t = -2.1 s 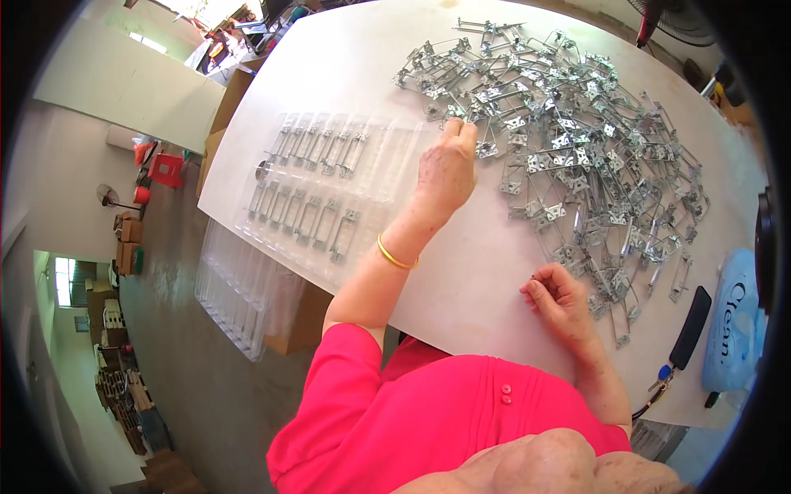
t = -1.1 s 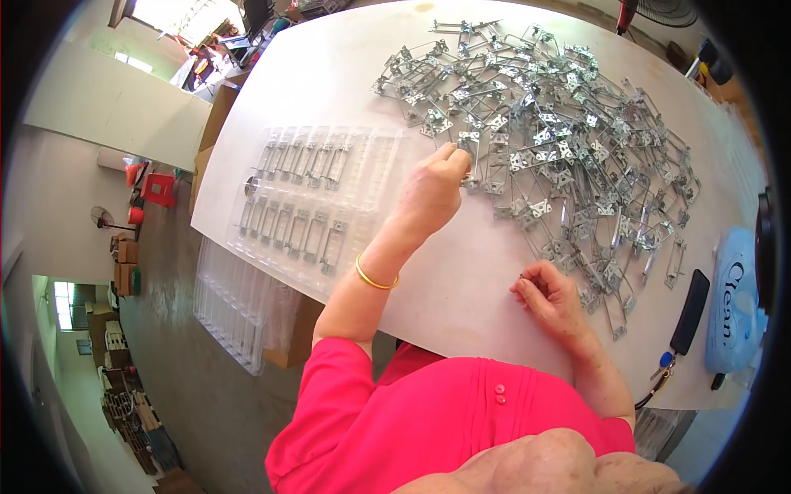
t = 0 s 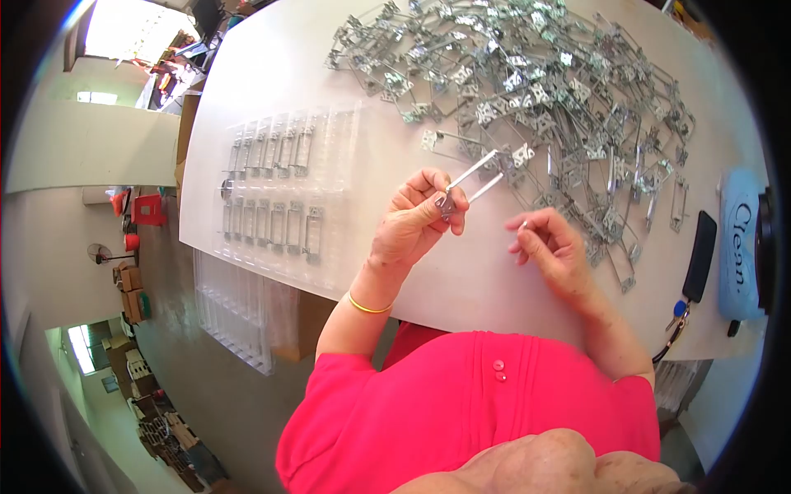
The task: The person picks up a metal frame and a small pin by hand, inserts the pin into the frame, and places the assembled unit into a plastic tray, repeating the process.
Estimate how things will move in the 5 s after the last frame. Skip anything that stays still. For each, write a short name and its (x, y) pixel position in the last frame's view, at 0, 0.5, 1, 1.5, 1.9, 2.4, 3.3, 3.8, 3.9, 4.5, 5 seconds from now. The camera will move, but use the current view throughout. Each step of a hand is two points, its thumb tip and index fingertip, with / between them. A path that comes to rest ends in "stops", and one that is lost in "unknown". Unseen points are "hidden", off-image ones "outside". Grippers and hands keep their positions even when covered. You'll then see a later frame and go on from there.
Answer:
metal frame with end plates: (477, 180) (494, 232) (496, 229) (486, 227) (492, 259) (487, 244) (498, 232) (506, 243) (502, 242) (493, 239) (482, 242)
small metal pin: (522, 227) (524, 226) (526, 224) (529, 222) (522, 231) (534, 218) (517, 232) (516, 235) (511, 235) (542, 230) (521, 223)
left hand: (444, 195)/(445, 188) (457, 238)/(467, 230) (455, 253)/(470, 217) (464, 238)/(476, 212) (492, 241)/(488, 240) (489, 214)/(498, 234) (500, 241)/(500, 212) (506, 260)/(509, 217) (505, 261)/(508, 216) (501, 252)/(507, 216) (484, 228)/(502, 210)
right hand: (524, 237)/(524, 231) (539, 224)/(541, 222) (539, 223)/(542, 221) (527, 232)/(533, 227) (525, 238)/(532, 229) (538, 228)/(540, 218) (524, 243)/(522, 235) (520, 247)/(515, 237) (519, 248)/(514, 240) (556, 228)/(558, 224) (537, 237)/(545, 231)

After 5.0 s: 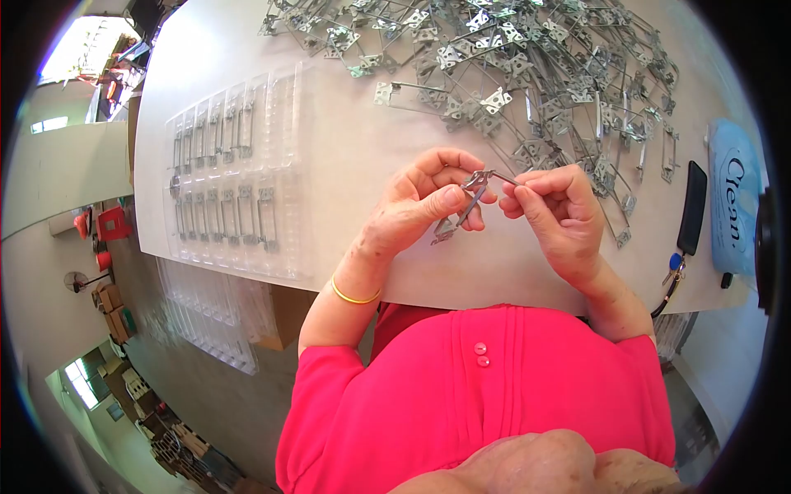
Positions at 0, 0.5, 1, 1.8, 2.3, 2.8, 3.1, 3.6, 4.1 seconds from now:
metal frame with end plates: (460, 206) (489, 206) (492, 231) (470, 225) (472, 223) (475, 227) (467, 235) (470, 197) (465, 184)
small metal pin: (504, 179) (498, 184) (512, 194) (536, 179) (504, 197) (507, 210) (500, 208) (511, 187) (500, 184)
left hand: (461, 190)/(479, 165) (487, 224)/(487, 170) (490, 254)/(496, 194) (481, 226)/(489, 198) (479, 204)/(491, 184) (489, 220)/(493, 186) (487, 214)/(490, 185) (423, 149)/(492, 167) (455, 205)/(489, 166)
right hand: (526, 195)/(535, 187) (518, 193)/(505, 190) (510, 202)/(512, 210) (534, 179)/(535, 180) (515, 206)/(521, 198) (514, 214)/(526, 221) (513, 208)/(520, 201) (526, 202)/(534, 189) (518, 200)/(523, 194)

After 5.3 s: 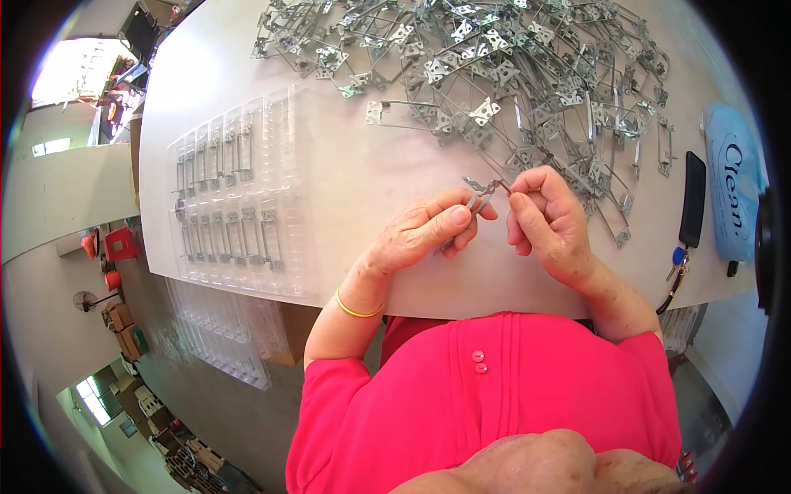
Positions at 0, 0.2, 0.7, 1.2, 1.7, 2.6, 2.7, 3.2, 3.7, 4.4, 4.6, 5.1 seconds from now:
metal frame with end plates: (467, 212) (471, 205) (479, 216) (486, 246) (462, 225) (469, 212) (471, 210) (483, 217) (487, 233) (442, 201) (443, 200) (465, 216)
small metal pin: (507, 189) (505, 189) (509, 204) (516, 229) (514, 192) (502, 197) (500, 198) (504, 201) (521, 233) (489, 201) (484, 208) (498, 194)
left hand: (468, 206)/(490, 218) (469, 212)/(486, 215) (478, 226)/(484, 229) (483, 261)/(486, 255) (460, 209)/(479, 243) (474, 218)/(482, 218) (478, 224)/(482, 218) (486, 237)/(482, 223) (489, 253)/(487, 231) (429, 187)/(468, 209) (428, 186)/(468, 208) (469, 206)/(484, 223)
right hand: (517, 202)/(516, 194) (516, 199)/(511, 189) (520, 190)/(499, 199) (516, 202)/(517, 211) (538, 189)/(540, 183) (518, 210)/(523, 218) (518, 209)/(521, 222) (518, 207)/(510, 201) (512, 212)/(520, 212) (510, 207)/(513, 201) (502, 218)/(506, 208) (513, 209)/(515, 202)

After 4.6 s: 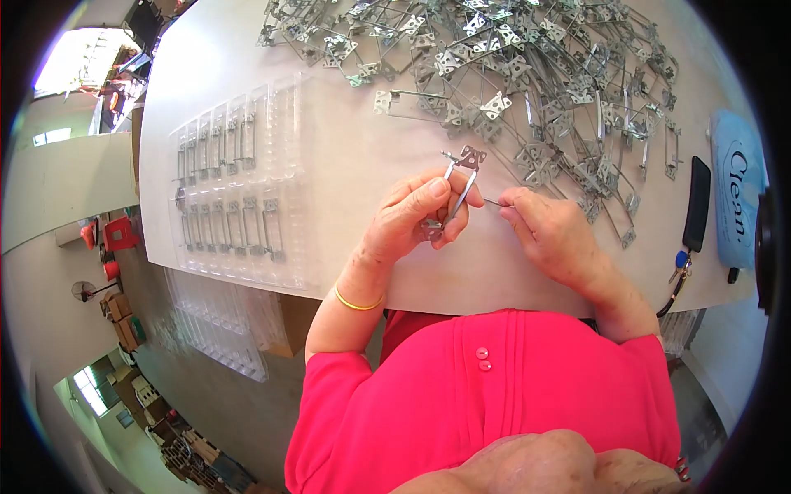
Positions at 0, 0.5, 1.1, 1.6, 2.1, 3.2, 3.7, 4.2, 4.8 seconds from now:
metal frame with end plates: (452, 193) (474, 210) (489, 210) (466, 183) (444, 190) (411, 205) (276, 175) (245, 145) (262, 133)
small metal pin: (492, 203) (508, 189) (505, 193) (517, 183) (515, 176) (495, 195) stops
left hand: (439, 178)/(477, 202) (479, 200)/(493, 218) (488, 219)/(492, 223) (474, 198)/(470, 182) (427, 198)/(442, 171) (410, 234)/(406, 230) (285, 201)/(281, 201) (251, 157)/(252, 158) (268, 149)/(265, 149)
right hand: (511, 214)/(514, 204) (523, 204)/(525, 198) (519, 214)/(518, 215) (524, 204)/(527, 207) (523, 194)/(527, 198) (503, 205)/(506, 210) stops

